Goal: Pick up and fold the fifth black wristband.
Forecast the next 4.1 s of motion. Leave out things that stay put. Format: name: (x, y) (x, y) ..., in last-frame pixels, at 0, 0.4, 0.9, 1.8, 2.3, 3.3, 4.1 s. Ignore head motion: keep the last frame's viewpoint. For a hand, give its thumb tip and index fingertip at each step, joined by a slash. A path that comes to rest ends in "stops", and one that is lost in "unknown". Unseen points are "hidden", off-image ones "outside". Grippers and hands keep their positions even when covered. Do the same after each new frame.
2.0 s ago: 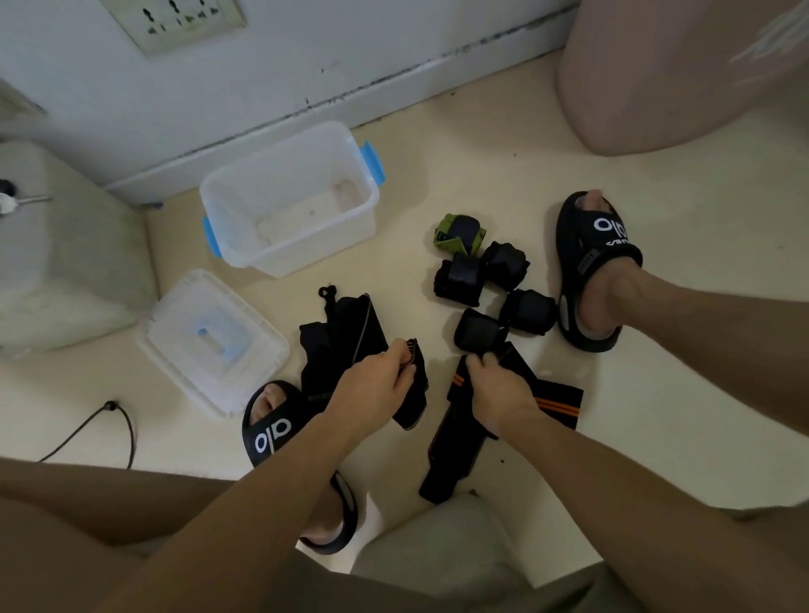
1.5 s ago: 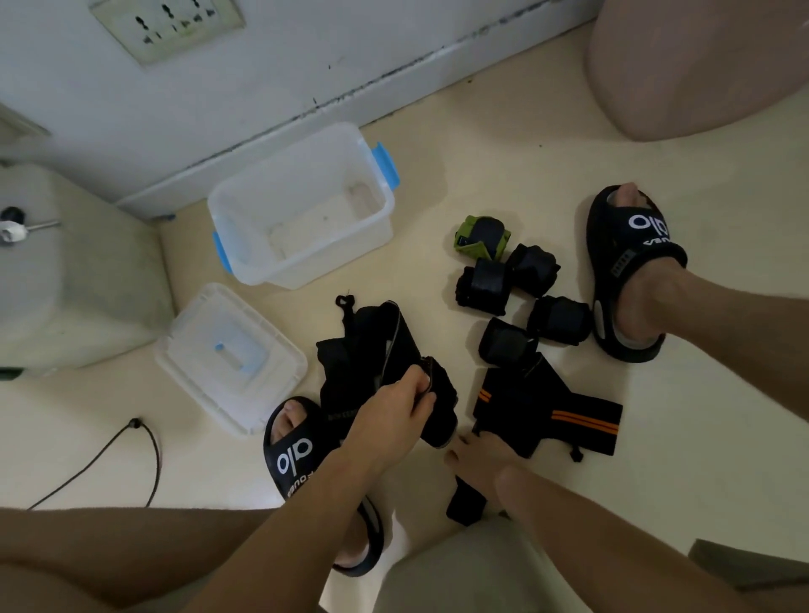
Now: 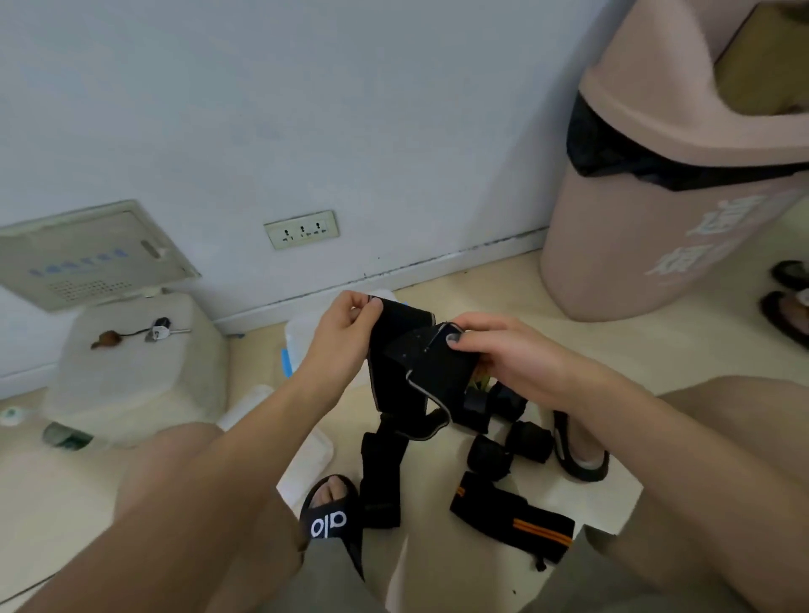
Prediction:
black wristband with grey edging: (393, 350) (407, 293) (408, 258) (415, 236) (397, 232) (408, 219) (430, 230)
black wristband with grey edging: (440, 374) (443, 303) (443, 260) (418, 250) (432, 254) (444, 250) (466, 219)
left hand: (375, 298)/(379, 313) (398, 263)/(395, 263) (402, 245)/(399, 245) (407, 224)/(397, 226) (388, 231)/(380, 214) (409, 226)/(414, 180) (425, 284)/(431, 265)
right hand: (450, 343)/(435, 346) (452, 280)/(444, 288) (443, 248)/(449, 255) (431, 245)/(413, 245) (435, 239)/(419, 240) (453, 219)/(441, 230) (485, 184)/(475, 178)

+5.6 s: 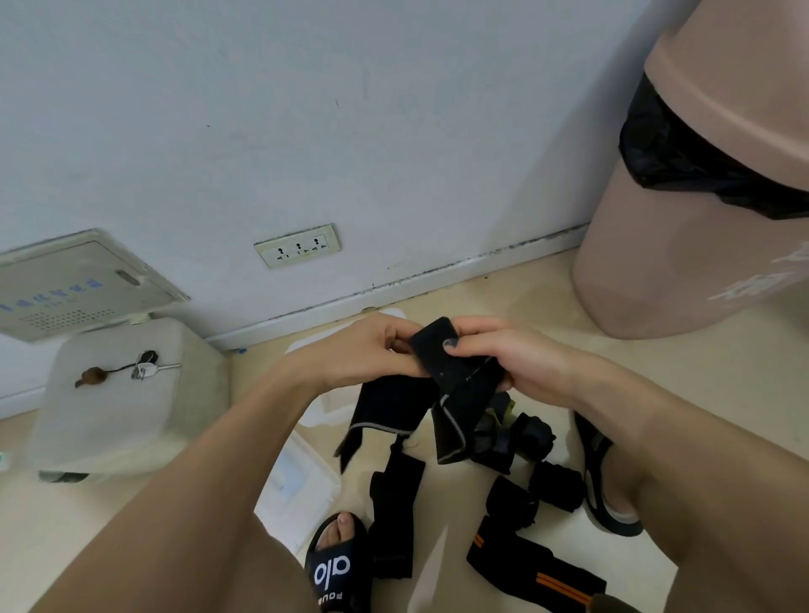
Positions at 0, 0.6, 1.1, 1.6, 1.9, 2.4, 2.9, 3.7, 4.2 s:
black wristband with grey edging: (389, 399) (412, 371) (433, 359) (411, 318) (400, 339) (411, 287) (406, 262) (403, 250) (408, 248)
black wristband with grey edging: (463, 389) (503, 371) (514, 359) (500, 357) (465, 366) (449, 345) (446, 318) (410, 328) (423, 332)
left hand: (432, 371)/(438, 365) (413, 353)/(400, 362) (388, 346)/(389, 350) (366, 277)/(382, 299) (399, 278)/(405, 308) (408, 294)/(392, 248) (427, 288)/(418, 285) (412, 273)/(416, 277) (416, 264)/(415, 272)
right hand: (447, 348)/(426, 353) (490, 326)/(477, 333) (505, 321)/(493, 326) (487, 318)/(476, 327) (446, 327)/(418, 326) (456, 281)/(448, 284) (449, 275)/(442, 290) (422, 304)/(404, 290) (424, 275)/(397, 278)

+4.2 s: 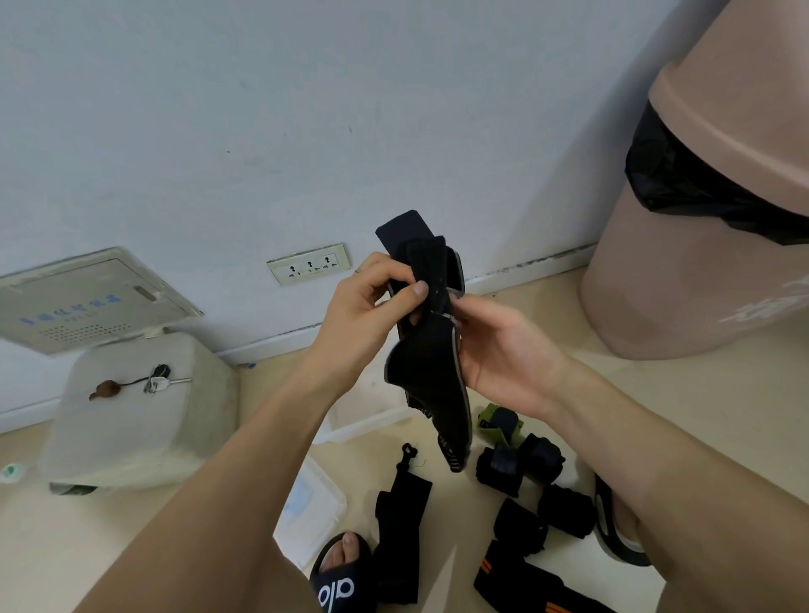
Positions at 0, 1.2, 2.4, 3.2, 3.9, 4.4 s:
black wristband with grey edging: (417, 272) (411, 290) (420, 294) (427, 303) (430, 328) (439, 347)
black wristband with grey edging: (431, 354) (434, 359) (437, 357) (437, 334) (437, 343) (441, 354)
left hand: (425, 287)/(424, 294) (393, 287)/(401, 268) (409, 301)/(408, 269) (405, 283)/(407, 240) (414, 270)/(417, 246) (434, 282)/(442, 264)
right hand: (433, 298)/(407, 300) (434, 323)/(433, 332) (437, 319)/(434, 325) (438, 305)/(445, 319) (438, 299)/(426, 303) (448, 280)/(427, 295)

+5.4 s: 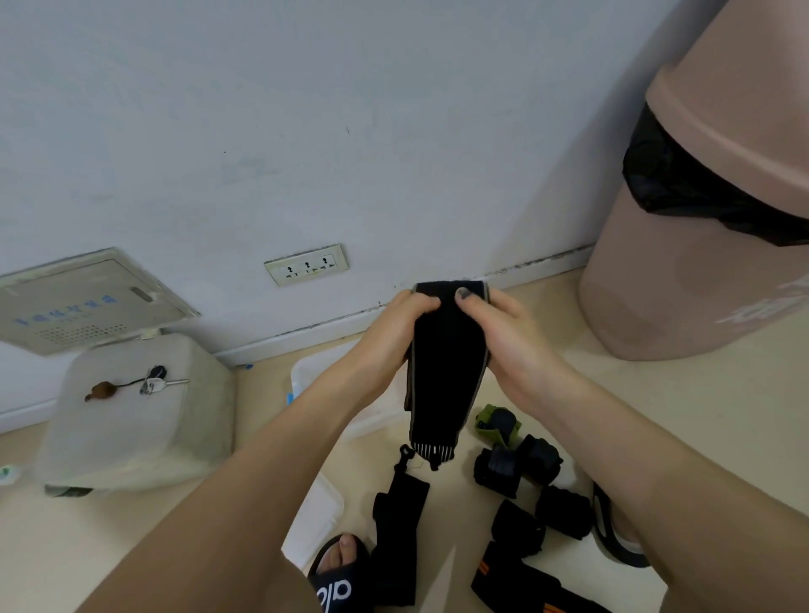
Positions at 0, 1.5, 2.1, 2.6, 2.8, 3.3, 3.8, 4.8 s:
black wristband with grey edging: (444, 354) (456, 352) (449, 343) (459, 339) (456, 338) (457, 339) (446, 335) (450, 336)
black wristband with grey edging: (446, 356) (459, 354) (452, 346) (461, 340) (458, 338) (459, 340) (448, 335) (453, 336)
left hand: (441, 297)/(445, 299) (440, 319)/(442, 315) (438, 311)/(435, 291) (446, 318)/(457, 309) (447, 308)/(455, 305) (435, 297)/(439, 296) (430, 294)/(441, 283) (434, 301)/(445, 290)
right hand: (461, 293)/(439, 293) (471, 316)/(468, 306) (466, 337)/(470, 289) (473, 313)/(473, 288) (468, 302)/(466, 290) (473, 294)/(463, 295) (464, 293)/(454, 286) (461, 293)/(455, 287)

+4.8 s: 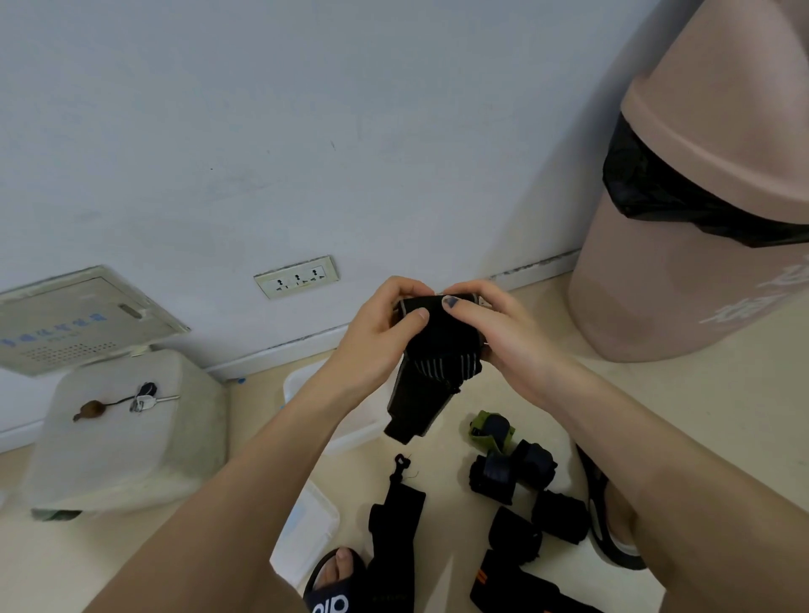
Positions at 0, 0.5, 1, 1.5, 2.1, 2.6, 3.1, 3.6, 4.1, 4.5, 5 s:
left hand: (420, 310)/(431, 299) (424, 304)/(433, 293) (423, 304)/(435, 292) (423, 313)/(430, 285) (422, 302)/(435, 293) (435, 319)/(444, 306) (423, 294)/(439, 307) (422, 318)/(435, 301) (404, 296)/(419, 305) (412, 297)/(425, 303) (423, 314)/(431, 298)
right hand: (446, 302)/(440, 296) (448, 305)/(446, 293) (446, 304)/(438, 296) (446, 301)/(442, 291) (444, 307)/(439, 292) (460, 285)/(443, 306) (455, 293)/(448, 297) (444, 293)/(442, 304) (480, 266)/(472, 271) (468, 270)/(446, 294) (452, 296)/(445, 304)

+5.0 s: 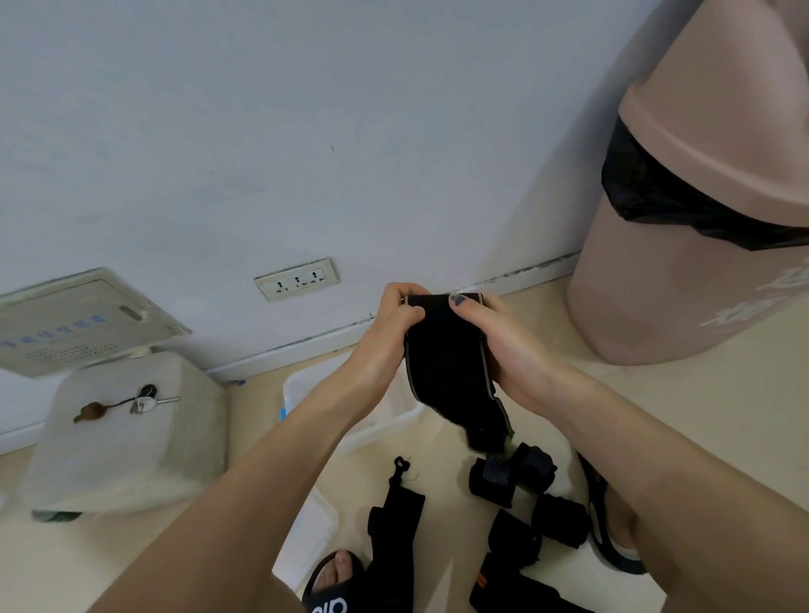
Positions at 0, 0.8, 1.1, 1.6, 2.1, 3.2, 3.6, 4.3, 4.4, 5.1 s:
black wristband with grey edging: (447, 349) (441, 345) (437, 352) (439, 351) (438, 342) (439, 342) (423, 326) (443, 331) (445, 336) (451, 428)
black wristband with grey edging: (449, 349) (442, 345) (439, 349) (440, 349) (439, 342) (440, 339) (425, 326) (445, 331) (447, 336) (452, 428)
left hand: (421, 316)/(429, 301) (420, 311)/(429, 300) (416, 323)/(428, 297) (420, 317)/(426, 300) (417, 321)/(421, 303) (422, 319)/(421, 309) (417, 316)/(407, 300) (448, 374)/(435, 326) (459, 373)/(437, 332) (461, 432)/(439, 417)
right hand: (449, 299)/(443, 307) (442, 310)/(439, 295) (437, 301)/(433, 296) (437, 303)/(435, 294) (433, 327)/(438, 294) (435, 318)/(436, 312) (435, 350)/(459, 303) (455, 341)/(459, 320) (453, 350)/(444, 339) (465, 379)/(473, 335)

